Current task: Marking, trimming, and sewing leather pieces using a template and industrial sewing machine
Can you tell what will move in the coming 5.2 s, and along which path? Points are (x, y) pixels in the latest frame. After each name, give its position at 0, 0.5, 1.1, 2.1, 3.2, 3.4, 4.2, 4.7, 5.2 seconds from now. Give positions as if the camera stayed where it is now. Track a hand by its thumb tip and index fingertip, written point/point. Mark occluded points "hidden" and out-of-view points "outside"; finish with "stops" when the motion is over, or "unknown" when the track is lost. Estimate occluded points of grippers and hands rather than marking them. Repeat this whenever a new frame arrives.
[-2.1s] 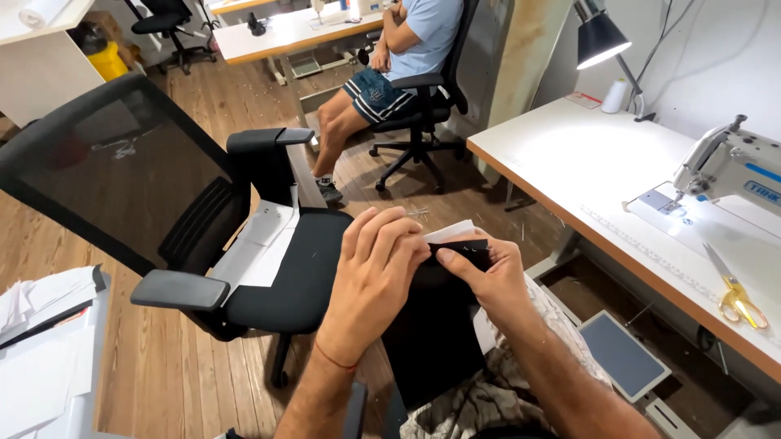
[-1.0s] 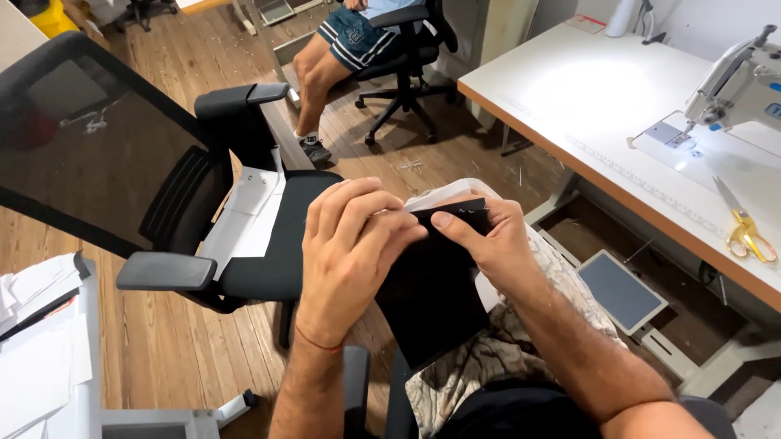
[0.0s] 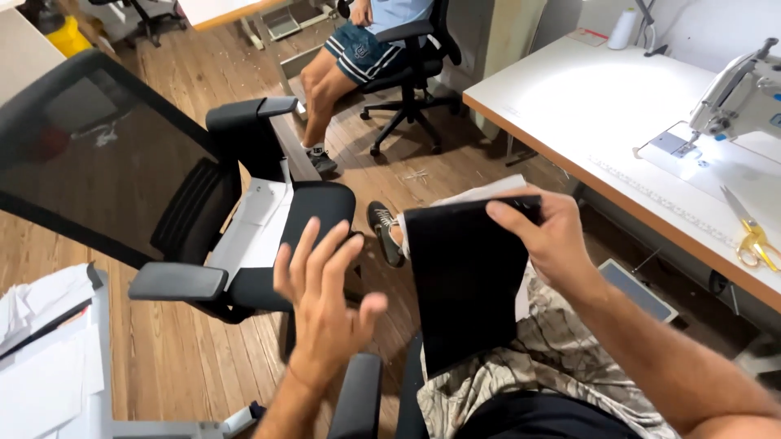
black leather piece: (465, 283) (493, 284) (491, 296) (447, 73) (555, 104) (544, 123) (621, 139) (596, 123) (564, 125)
white piece with metal eyelets: (522, 290) (554, 289) (536, 285) (543, 109) (654, 230) (667, 225) (688, 130) (634, 116) (587, 103)
left hand: (383, 307)/(360, 242) (435, 368)/(398, 252) (492, 265)/(462, 214) (404, 43)/(408, 36) (524, 38)/(536, 46) (514, 44)/(535, 77) (601, 64)/(597, 66) (561, 72)/(556, 75) (535, 81)/(534, 78)
right hand: (491, 209)/(482, 199) (521, 219)/(516, 212) (495, 209)/(489, 211) (581, 80)/(605, 49) (707, 126)/(681, 127) (708, 130)/(683, 133) (726, 130)/(699, 148) (642, 122)/(637, 134) (607, 117)/(607, 117)

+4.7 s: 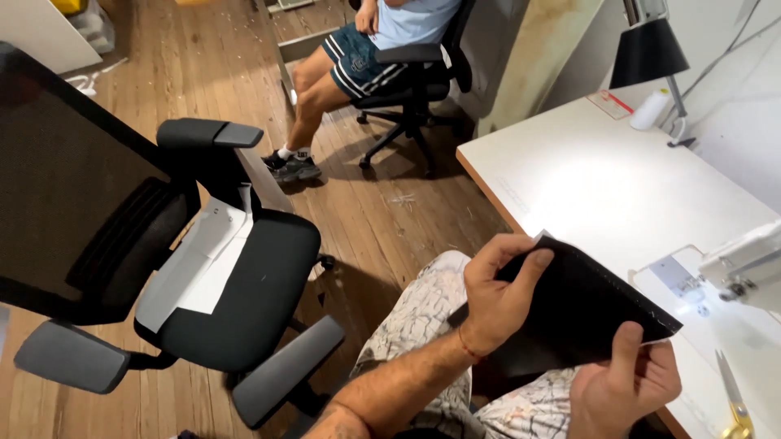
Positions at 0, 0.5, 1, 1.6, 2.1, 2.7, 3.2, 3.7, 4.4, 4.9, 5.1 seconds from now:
black leather piece: (576, 315) (540, 293) (508, 291) (502, 287) (510, 289) (589, 305) (552, 305) (572, 244) (586, 234) stops
white piece with metal eyelets: (626, 299) (575, 263) (531, 231) (532, 232) (533, 234) hidden hidden hidden hidden hidden hidden
left hand: (543, 251)/(537, 249) (512, 244)/(513, 234) (477, 232)/(475, 218) (466, 229)/(470, 225) (483, 235)/(485, 230) (509, 295)/(520, 292) (542, 256)/(542, 259) (600, 212)/(591, 217) stops
right hand: (633, 321)/(625, 323) (595, 284)/(596, 281) (576, 259)/(573, 256) (568, 253)/(560, 256) (580, 260)/(576, 268) (695, 297)/(684, 300) (648, 351)/(645, 359) (635, 330)/(624, 334) (632, 315)/(647, 310) (633, 308)/(641, 301) (633, 310)/(642, 302)

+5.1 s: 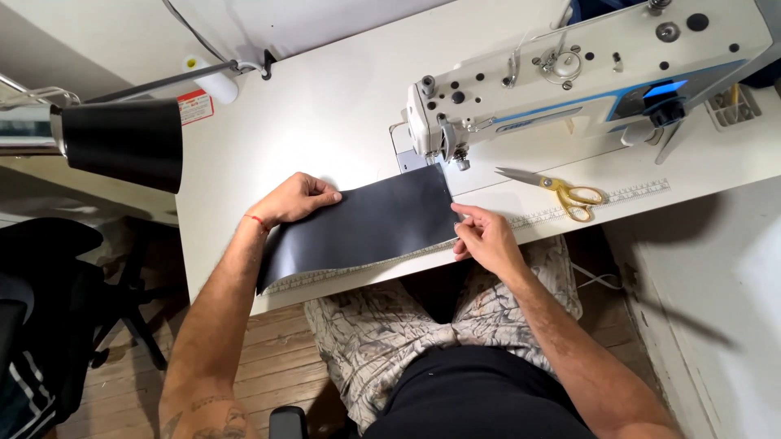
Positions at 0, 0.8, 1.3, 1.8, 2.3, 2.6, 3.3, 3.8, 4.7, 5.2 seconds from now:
left hand: (337, 199)/(338, 206) (335, 195)/(335, 200) (335, 195)/(335, 199) (335, 197)/(330, 198) (336, 198)/(317, 181) (437, 221)/(429, 184) (441, 224)/(438, 189) (440, 225)/(437, 189) (443, 217)/(438, 182) (446, 218)/(440, 182)
right hand: (458, 228)/(449, 209) (451, 224)/(444, 206) (451, 225)/(444, 204) (453, 226)/(446, 209) (448, 234)/(454, 225) (450, 235)/(459, 226) (519, 212)/(530, 210) (618, 205)/(645, 159) unknown

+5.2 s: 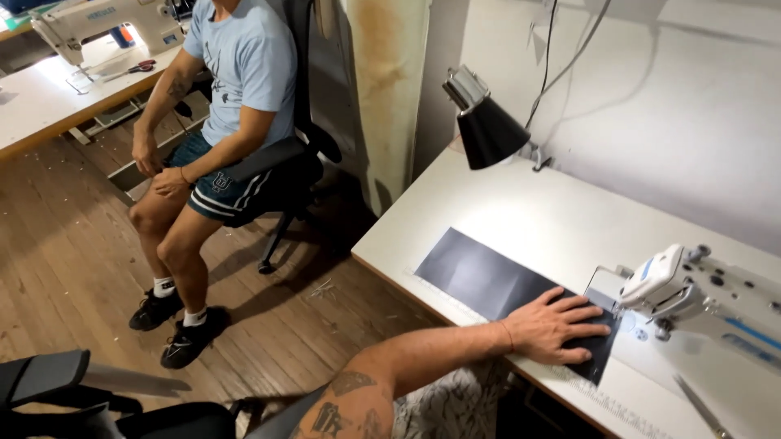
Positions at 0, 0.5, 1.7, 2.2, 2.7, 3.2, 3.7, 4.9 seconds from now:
black leather piece: (509, 296) (512, 294) (519, 289) (519, 289) (520, 289) (525, 287) (528, 283) (534, 264)
left hand: (588, 358)/(609, 330) (590, 358)/(610, 331) (597, 350)/(617, 326) (595, 349)/(615, 325) (594, 349)/(617, 326) (602, 347)/(621, 320) (602, 341)/(623, 313) (607, 321)/(623, 295)

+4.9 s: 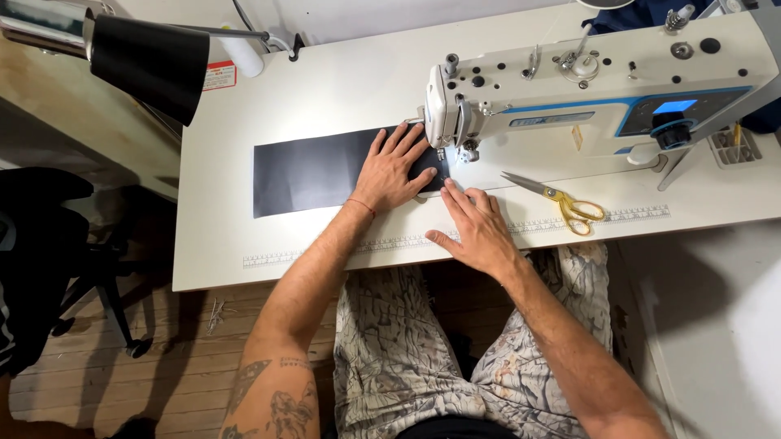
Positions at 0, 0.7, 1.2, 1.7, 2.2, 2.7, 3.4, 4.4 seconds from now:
black leather piece: (347, 169) (344, 160) (344, 152) (339, 145) (342, 143) (338, 146) (325, 175) (364, 219)
left hand: (434, 171)/(432, 138) (431, 161)/(428, 125) (431, 151)/(425, 115) (427, 143)/(424, 108) (428, 146)/(427, 109) (427, 139)/(422, 105) (412, 137)/(391, 109) (401, 147)/(367, 128)
right hand: (427, 237)/(444, 192) (591, 192)/(630, 159) (589, 197)/(632, 159) (595, 195)/(627, 164) (601, 189)/(617, 170) (598, 192)/(631, 162) (600, 196)/(630, 166) (581, 207)/(631, 158)

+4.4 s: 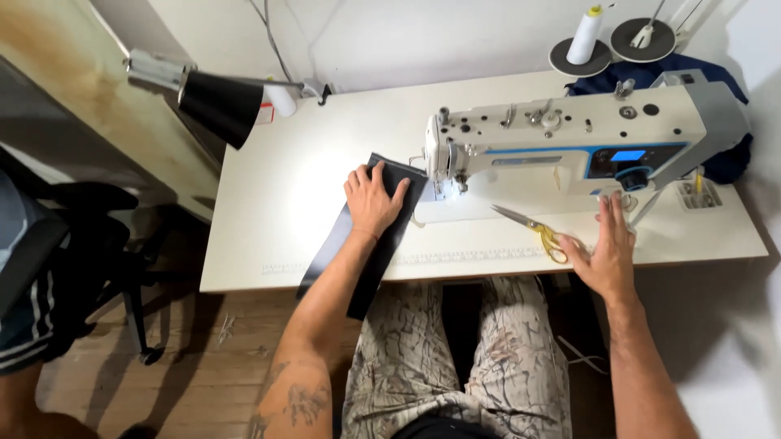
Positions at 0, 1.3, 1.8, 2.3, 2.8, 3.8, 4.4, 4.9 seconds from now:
black leather piece: (372, 241) (332, 253) (347, 263) (341, 259) (337, 253) (332, 255) (430, 260) (451, 302)
gold-handled scissors: (542, 229) (543, 235) (411, 256) (378, 238) (366, 228) (566, 240) (571, 227) (571, 227)
left hand: (408, 182)/(381, 165) (335, 199)/(331, 182) (348, 210)/(325, 202) (340, 199)/(334, 203) (338, 198)/(333, 202) (304, 221)/(305, 225) (435, 227)/(433, 207) (452, 313)/(436, 303)
right hand: (560, 240)/(600, 200) (552, 265)/(561, 246) (422, 256)/(422, 297) (385, 236)/(389, 273) (370, 231)/(377, 265) (557, 275)/(585, 270) (454, 267)/(457, 253) (454, 274)/(476, 249)

